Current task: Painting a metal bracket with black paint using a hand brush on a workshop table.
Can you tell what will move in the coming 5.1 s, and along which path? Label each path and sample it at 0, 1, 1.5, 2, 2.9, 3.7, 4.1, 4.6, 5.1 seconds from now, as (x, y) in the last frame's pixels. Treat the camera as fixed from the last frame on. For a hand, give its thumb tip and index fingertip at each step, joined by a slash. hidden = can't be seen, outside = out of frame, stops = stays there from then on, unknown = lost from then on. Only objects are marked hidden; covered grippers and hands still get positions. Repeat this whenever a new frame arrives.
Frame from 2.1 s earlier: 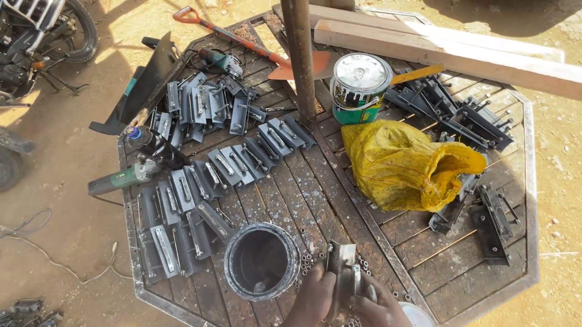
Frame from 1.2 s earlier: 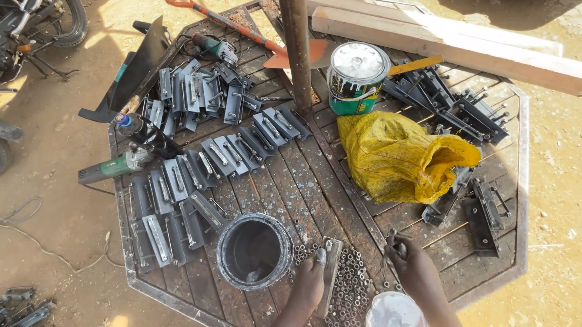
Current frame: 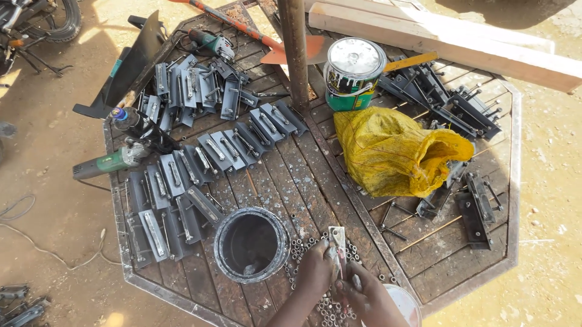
metal angle bracket: (337, 254) (337, 278) (327, 262) (293, 252) (204, 205) (219, 224) (222, 239) (220, 244) (225, 243)
paint brush: (356, 283) (376, 288) (364, 301) (332, 290) hidden (272, 256) (281, 265) (265, 254) (257, 254)
narrow metal plate with bolt: (338, 256) (361, 220) stops
left hand: (328, 258)/(336, 260) (332, 270)/(336, 274) (307, 275)/(310, 273) (263, 264)/(268, 263) (182, 218)/(185, 211) (197, 230)/(204, 227) (196, 239)/(206, 241) (201, 240)/(210, 245) (199, 240)/(208, 246)
right hand: (343, 283)/(343, 285) (362, 254)/(360, 256) (362, 247)/(359, 258) (326, 238)/(325, 239) (241, 239)/(244, 233) (289, 252)/(278, 260) (294, 264)/(289, 270) (275, 251)/(273, 256) (254, 258)/(255, 256)

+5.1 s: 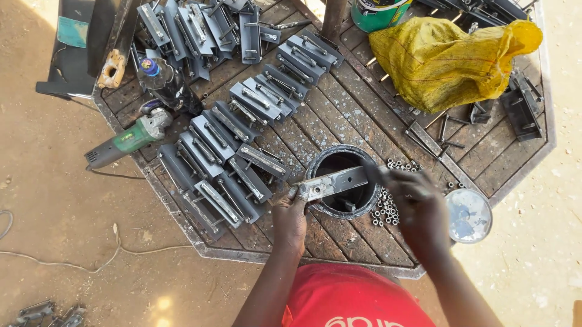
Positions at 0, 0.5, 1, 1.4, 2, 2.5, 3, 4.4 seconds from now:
metal angle bracket: (332, 184) (326, 187) (330, 190) (333, 189) (355, 199) (348, 193) (356, 197) (338, 182)
paint brush: (391, 180) (383, 181) (394, 183) (428, 190) (404, 181) (389, 176) (374, 164) (441, 178)
left hand: (304, 188)/(311, 193) (309, 186)/(317, 194) (309, 190)/(317, 195) (306, 192)/(312, 195) (334, 208)/(337, 205) (328, 204)/(333, 200) (338, 201)/(344, 197) (315, 189)/(317, 182)
right hand: (390, 184)/(387, 183) (394, 179)/(386, 176) (402, 181)/(397, 178) (434, 186)/(426, 186) (401, 174)/(404, 181) (400, 162)/(396, 169) (376, 160)/(372, 164) (451, 169)/(437, 180)

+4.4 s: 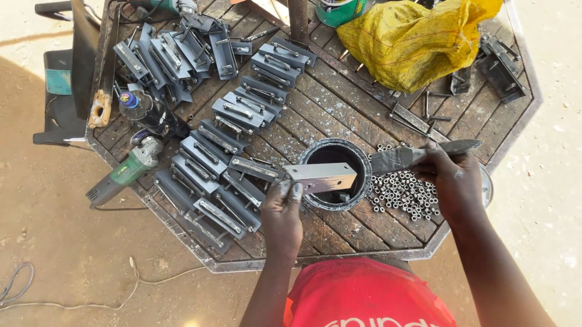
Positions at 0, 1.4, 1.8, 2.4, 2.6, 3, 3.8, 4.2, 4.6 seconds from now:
metal angle bracket: (320, 177) (320, 176) (318, 181) (332, 176) (332, 177) (347, 184) (342, 190) (358, 211) (343, 199)
paint brush: (420, 155) (407, 165) (389, 165) (449, 151) (440, 155) (385, 149) (431, 158) (391, 159) (387, 175)
left hand: (299, 188)/(301, 181) (294, 189)/(294, 183) (299, 188)/(301, 180) (301, 193)/(300, 185) (308, 191)/(303, 181) (327, 192)/(331, 185) (329, 209)/(332, 194) (313, 218)/(338, 218) (307, 210)/(330, 206)
right hand: (427, 144)/(417, 158) (416, 166)/(408, 157) (399, 164)/(389, 157) (456, 153)/(449, 147) (452, 153)/(442, 147) (404, 139)/(388, 141) (414, 162)/(425, 167) (372, 169)/(370, 170) (368, 186)/(355, 184)

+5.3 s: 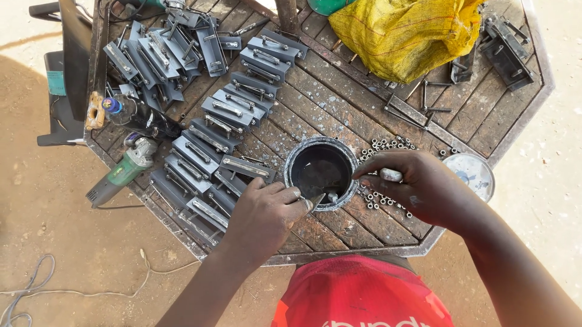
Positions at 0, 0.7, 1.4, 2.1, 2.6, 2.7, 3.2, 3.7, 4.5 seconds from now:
metal angle bracket: (313, 201) (295, 204) (282, 209) (309, 186) (318, 182) (320, 184) (331, 199) (334, 193) (329, 202)
paint brush: (389, 175) (386, 177) (385, 180) (353, 159) (368, 163) (390, 148) (371, 178) (383, 174) (417, 168)
left hand: (275, 210)/(298, 215) (287, 208)/(287, 199) (265, 214)/(262, 234) (283, 203)/(286, 210) (288, 196)/(288, 207) (286, 196)/(276, 217) (299, 209)/(298, 204) (300, 216)/(294, 193) (292, 221)/(291, 206)
right hand: (364, 182)/(354, 181) (361, 182)/(356, 187) (389, 158)/(370, 173) (356, 164)/(347, 163) (378, 166)/(369, 164) (397, 149)/(389, 151) (377, 162)/(379, 182) (391, 165)/(385, 175) (425, 156)/(421, 175)

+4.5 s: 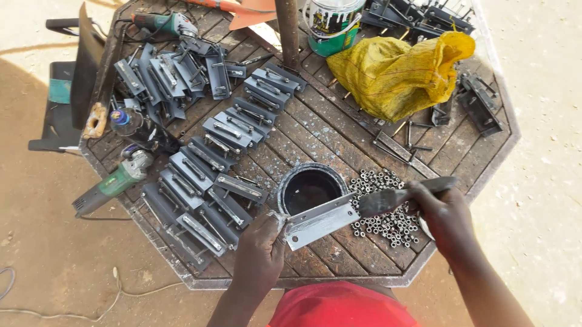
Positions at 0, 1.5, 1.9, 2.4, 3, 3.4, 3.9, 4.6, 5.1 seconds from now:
metal angle bracket: (321, 222) (330, 221) (328, 222) (323, 214) (315, 212) (316, 212) (326, 216) (310, 200) (300, 190)
paint brush: (403, 195) (369, 205) (364, 204) (426, 187) (431, 181) (428, 191) (401, 197) (434, 185) (412, 178)
left hand: (284, 239)/(286, 223) (296, 221)/(288, 209) (294, 218)/(301, 230) (286, 218)/(292, 211) (276, 221)/(284, 219) (272, 218)/(281, 225) (292, 214)/(300, 224) (269, 214)/(275, 212) (275, 224)/(274, 212)
right hand: (409, 185)/(406, 202) (381, 208)/(367, 214) (379, 206)/(366, 211) (436, 189)/(422, 179) (449, 192)/(433, 175) (443, 207)/(433, 200) (421, 204)/(407, 202) (449, 196)/(435, 180) (427, 185)/(412, 171)

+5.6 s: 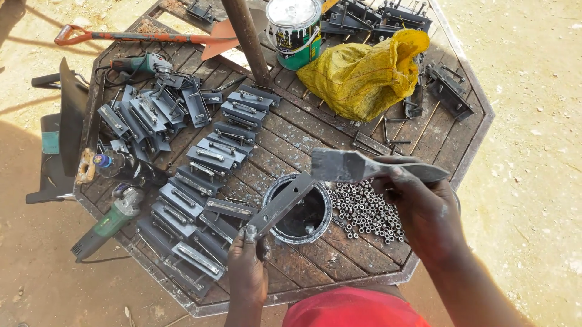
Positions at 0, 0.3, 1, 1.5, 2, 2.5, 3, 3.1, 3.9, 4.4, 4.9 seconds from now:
metal angle bracket: (281, 206) (284, 202) (296, 220) (289, 211) (283, 218) (283, 220) (288, 239) (292, 237) (297, 241) (296, 227) (269, 229)
paint brush: (375, 169) (386, 173) (346, 195) (389, 181) (342, 220) (340, 211) (350, 204) (352, 203) (355, 200) (370, 217) (321, 215)
left hand: (253, 232)/(257, 227) (261, 237)/(261, 234) (271, 239)/(281, 240) (260, 234)/(265, 231) (274, 231)/(286, 239) (281, 231)/(293, 238) (296, 241)/(284, 219) (300, 245)/(293, 228) (266, 233)/(269, 231) (259, 229)/(259, 222) (235, 247)/(229, 239)
right hand: (395, 177)/(380, 163) (396, 180)/(385, 167) (356, 194)/(346, 191) (394, 183)/(386, 183) (300, 249)/(289, 237) (299, 238)/(300, 246) (309, 244)/(307, 236) (311, 243)/(308, 239) (372, 177)/(355, 196) (374, 211)/(371, 218) (330, 231)/(320, 217)

